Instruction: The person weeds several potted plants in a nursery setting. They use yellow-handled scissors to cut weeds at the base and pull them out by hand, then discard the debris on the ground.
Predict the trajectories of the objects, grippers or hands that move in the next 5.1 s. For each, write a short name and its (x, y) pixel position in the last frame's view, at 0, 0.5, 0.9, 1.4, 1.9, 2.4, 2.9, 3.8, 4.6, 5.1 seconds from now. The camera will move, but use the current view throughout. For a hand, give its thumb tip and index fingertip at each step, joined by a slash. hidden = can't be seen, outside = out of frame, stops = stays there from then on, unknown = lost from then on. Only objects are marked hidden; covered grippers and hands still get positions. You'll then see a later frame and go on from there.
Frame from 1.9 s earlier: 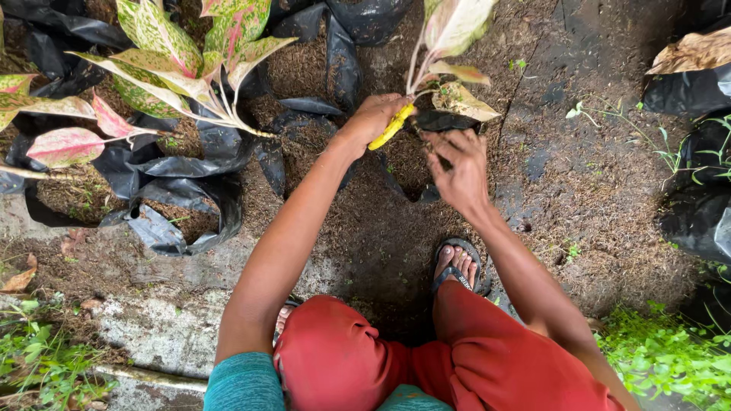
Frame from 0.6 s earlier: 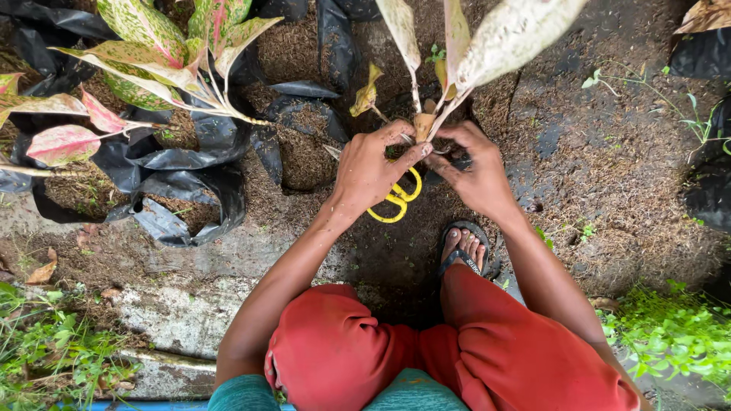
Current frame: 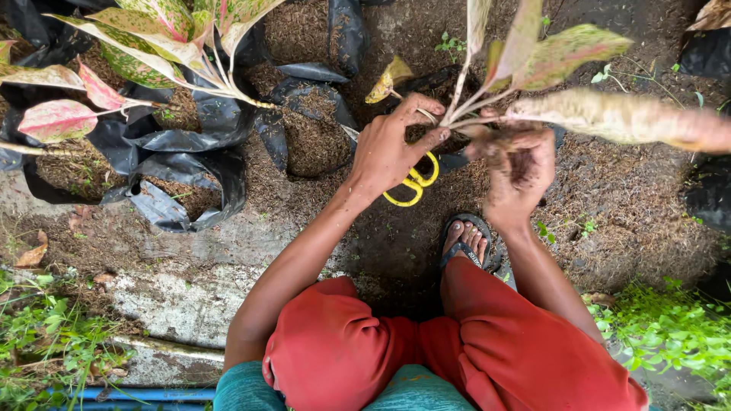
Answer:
yellow-handled scissors: (405, 176) (406, 174) (409, 176) (400, 180) (410, 172) (412, 171) (397, 199) (268, 295) (91, 327) (339, 183)
pale-leaved plant cutting: (491, 86) (465, 67) (466, 61) (488, 36) (490, 54) (485, 51) (536, 36) hidden (413, 35) (468, 8)
wilted yellow leaf: (388, 80) (386, 89) (383, 98) (379, 103) (383, 83) (394, 83) (416, 93) outside stops
left hand: (444, 135)/(434, 109) (438, 128)/(438, 116) (437, 126)/(430, 123) (411, 129)/(412, 124) (445, 130)/(426, 115) (442, 129)/(430, 115) (432, 158)/(430, 158) (258, 254)/(251, 236) (77, 292)/(43, 302) (373, 135)/(365, 133)
right hand: (487, 144)/(497, 141) (445, 129)/(451, 126) (444, 120)/(446, 119) (460, 86)/(457, 84) (448, 108)/(446, 105) (444, 105)/(442, 104) (491, 85)/(487, 85) (258, 246)/(229, 236) (347, 217)/(350, 213) (468, 73)/(470, 73)

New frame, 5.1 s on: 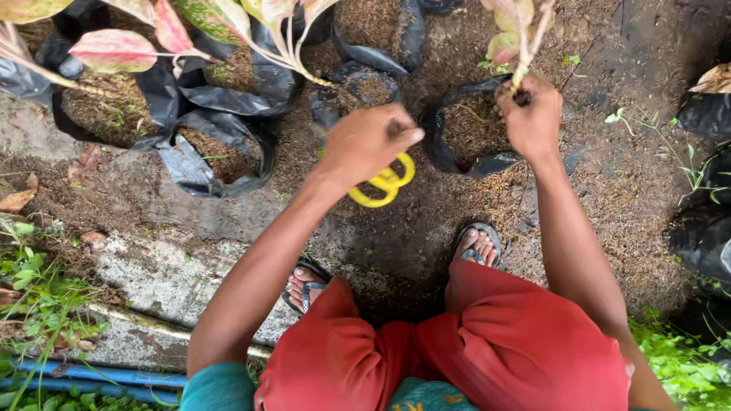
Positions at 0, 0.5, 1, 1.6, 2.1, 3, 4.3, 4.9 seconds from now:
yellow-handled scissors: (377, 178) (427, 142) (432, 142) (452, 152) (447, 164) (445, 164) (440, 163) (432, 151)
pale-leaved plant cutting: (525, 34) (532, 73) (482, 68) (519, 54) (528, 60) (514, 68) (519, 64) (521, 52)
black polybag of soil: (474, 128) (474, 128) (474, 128) (474, 128) (474, 128) (474, 128) (474, 128) (495, 122)
left hand: (420, 136)/(408, 134) (451, 106)/(442, 101) (456, 107)/(454, 92) (498, 125)/(487, 113) (494, 144)/(477, 119) (494, 143)/(479, 124) (492, 138)/(487, 120) (477, 137)/(476, 123)
right hand: (502, 95)/(504, 94) (497, 152)/(492, 140) (486, 146)/(473, 132) (488, 167)/(522, 128) (508, 162)/(521, 122) (572, 162)/(569, 163) (522, 162)/(526, 163) (502, 167)/(500, 169)

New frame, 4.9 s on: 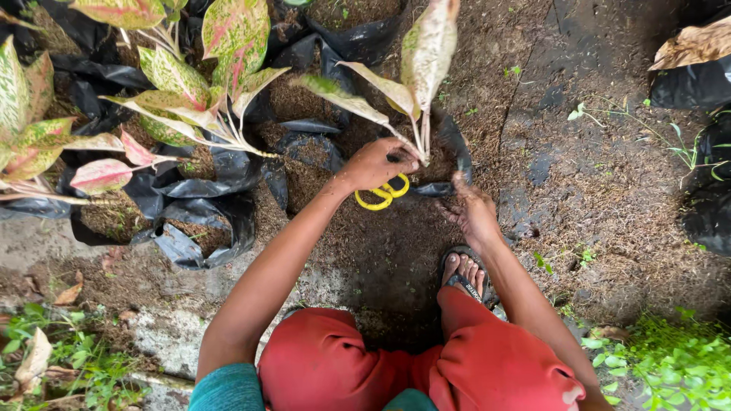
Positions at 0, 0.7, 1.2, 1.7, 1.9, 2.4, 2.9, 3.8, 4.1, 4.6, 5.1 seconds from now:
yellow-handled scissors: (379, 190) (416, 115) (379, 149) (391, 195) (406, 190) (429, 185) (399, 193) (429, 203) (428, 208) (433, 206) (434, 205)
pale-leaved plant cutting: (409, 97) outside hidden hidden hidden hidden hidden hidden hidden hidden hidden
black polybag of soil: (432, 151) (495, 30) outside outside outside outside outside hidden hidden hidden hidden
pink-green plant in black polybag: (691, 85) (691, 85) (691, 85) (691, 85) (691, 85) (688, 57) (506, 123) (478, 123) (474, 131) (470, 121) (478, 133)
dried brown leaf: (692, 47) (692, 47) (692, 47) (692, 47) (692, 47) (658, 41) (468, 133) (440, 119) stops
bunch of green weeds: hidden hidden hidden hidden outside outside (542, 105) (485, 118) (474, 157) (454, 136) (492, 155)
left hand: (415, 168)/(415, 155) (458, 72)/(461, 48) (402, 92)/(405, 78) (413, 143)/(418, 134) (435, 140)/(440, 131) (479, 143)/(489, 132) (433, 153)/(429, 132) (452, 166)/(431, 128) (454, 171)/(430, 134) (454, 170)/(434, 135) (459, 168)/(441, 136)
right hand: (459, 187)/(459, 189) (510, 86)/(507, 82) outside unknown

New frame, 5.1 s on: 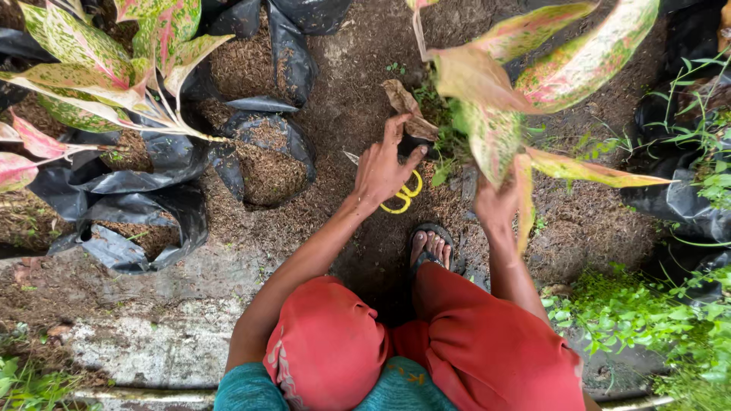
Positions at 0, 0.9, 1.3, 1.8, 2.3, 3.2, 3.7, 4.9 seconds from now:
yellow-handled scissors: (396, 190) (392, 189) (406, 199) (381, 167) (385, 168) (389, 174) (373, 144) (382, 158)
pink-green plant in black polybag: (440, 112) (441, 113) (440, 107) (441, 103) (432, 97) (437, 101) (434, 99) (433, 91)
dried brown leaf: (405, 106) (405, 106) (436, 133) (440, 147) (453, 151) (474, 159) hidden hidden
bunch of green weeds: (455, 139) (449, 135) (456, 147) (435, 112) (424, 83) (488, 149) (494, 117) (446, 92)
left hand: (421, 150)/(401, 115) (418, 147)/(414, 118) (438, 170)/(435, 155) (404, 116)/(392, 120) (398, 118)/(391, 123) (419, 130)/(401, 152) (380, 108)/(380, 112) (414, 107)/(399, 97)
right hand: (484, 162)/(485, 144) (472, 147)/(464, 143) (459, 159)/(459, 146) (453, 145)/(447, 122) (435, 126)/(427, 98) (477, 153)/(472, 140) (474, 122)/(474, 107) (441, 120)/(449, 92)

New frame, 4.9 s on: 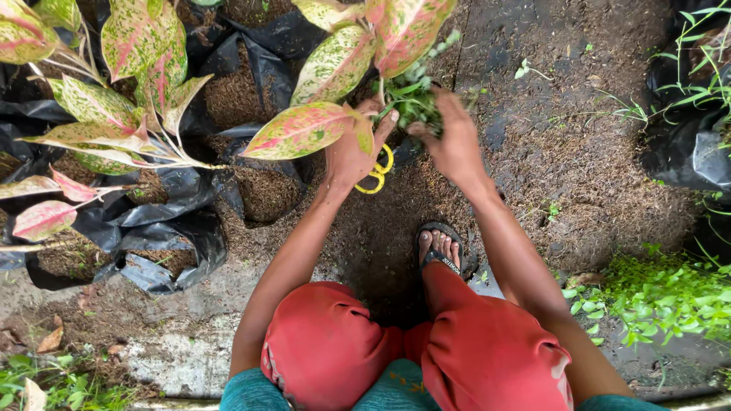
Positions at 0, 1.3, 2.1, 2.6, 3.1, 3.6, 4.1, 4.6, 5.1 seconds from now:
yellow-handled scissors: (372, 169) (388, 175) (384, 179) stops
pink-green plant in black polybag: (409, 100) (413, 110) (418, 119) (414, 115) (408, 119) (413, 107) (414, 110) (410, 109) (407, 109)
bunch of green weeds: (416, 100) (516, 122) (450, 182) (492, 197) (427, 94) (406, 76) (431, 82) (477, 49) (426, 62)
left hand: (395, 117)/(381, 111) (399, 121)/(398, 116) (396, 124)/(391, 119) (390, 121)/(388, 117) (397, 128)/(396, 123) stops
right hand: (425, 126)/(429, 99) (513, 133)/(505, 122) (456, 185)/(452, 173) (490, 202)/(490, 206) (439, 134)/(428, 103) (432, 120)/(405, 100) (444, 97)/(435, 89) (456, 56)/(447, 54) (438, 76)/(423, 73)

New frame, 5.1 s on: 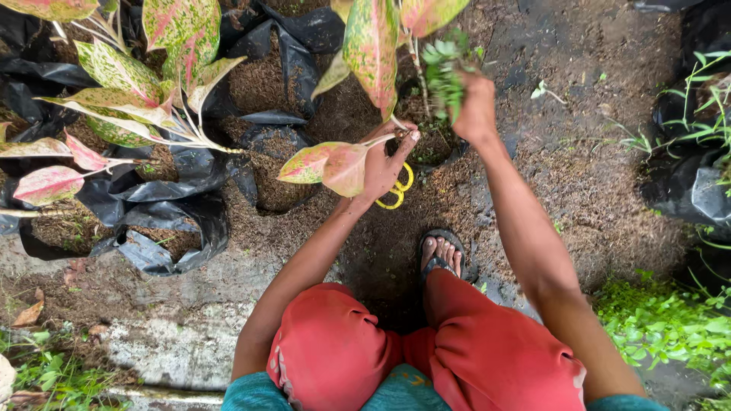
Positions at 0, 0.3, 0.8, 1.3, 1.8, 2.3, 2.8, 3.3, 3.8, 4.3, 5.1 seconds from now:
yellow-handled scissors: (393, 185) (393, 185) (363, 202) (362, 209) (364, 209) (367, 209) (370, 208) (372, 211) (366, 220) (368, 217) (371, 215)
bunch of green weeds: (448, 71) (544, 62) (511, 58) (454, 97) (442, 93) (468, 96) (416, 153) (468, 89) (455, 87) (432, 73) (477, 93)
left hand: (416, 137)/(412, 129) (416, 136)/(412, 130) (398, 151)/(395, 133) (382, 159)/(388, 153) (381, 160)/(387, 156) (382, 165)/(390, 158) (386, 163)/(391, 156) (392, 171)/(396, 163) (390, 177)/(394, 165) (385, 174)/(390, 161) (393, 176)/(392, 164)
right hand: (458, 87)/(443, 82) (511, 75)/(508, 67) (469, 81)/(460, 75) (465, 121)/(449, 100) (476, 108)/(458, 84) (466, 124)/(449, 103) (439, 157)/(420, 142) (437, 105)/(438, 96) (434, 104)/(431, 98) (438, 78)/(427, 72) (468, 100)/(454, 91)

